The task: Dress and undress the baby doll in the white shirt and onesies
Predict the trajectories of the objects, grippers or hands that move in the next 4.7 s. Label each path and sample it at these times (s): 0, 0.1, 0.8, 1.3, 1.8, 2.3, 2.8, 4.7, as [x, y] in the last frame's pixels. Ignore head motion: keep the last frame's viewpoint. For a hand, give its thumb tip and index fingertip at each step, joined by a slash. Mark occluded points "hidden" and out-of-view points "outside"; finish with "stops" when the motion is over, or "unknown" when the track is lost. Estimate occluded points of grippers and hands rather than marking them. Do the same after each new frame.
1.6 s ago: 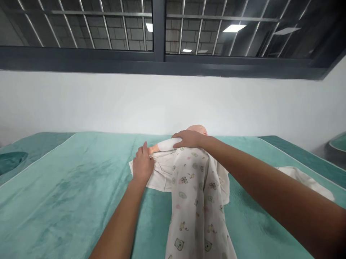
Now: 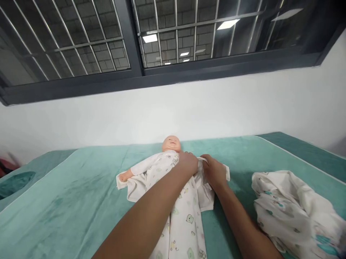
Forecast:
baby doll: [170, 157] [170, 157] [160, 157] [166, 158] stops
patterned white baby pants: [180, 210] [180, 210] [180, 210] [166, 205] [166, 212] [166, 225] [167, 228] outside
white baby shirt: [204, 186] [205, 186] [201, 182] [190, 191] stops
left hand: [194, 168]/[194, 163] [192, 168]/[192, 162] [182, 158]/[181, 153] [152, 163]/[151, 158] [153, 167]/[150, 171] [149, 194]/[151, 180] [144, 193]/[141, 194] unknown
right hand: [206, 161]/[202, 157] [207, 162]/[202, 157] [217, 157]/[217, 153] [179, 168]/[177, 162] [173, 168]/[178, 167] [180, 170]/[188, 176] [181, 185]/[184, 185] outside

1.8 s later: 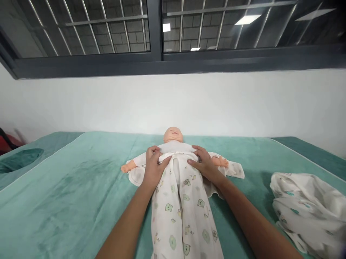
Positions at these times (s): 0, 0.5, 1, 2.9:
patterned white baby pants: [180, 201] [181, 215] [181, 220] outside
left hand: [168, 156]/[164, 160] [166, 182]/[165, 169] [159, 181]/[157, 181] unknown
right hand: [188, 160]/[193, 159] [199, 161]/[205, 169] [197, 177]/[200, 177] outside

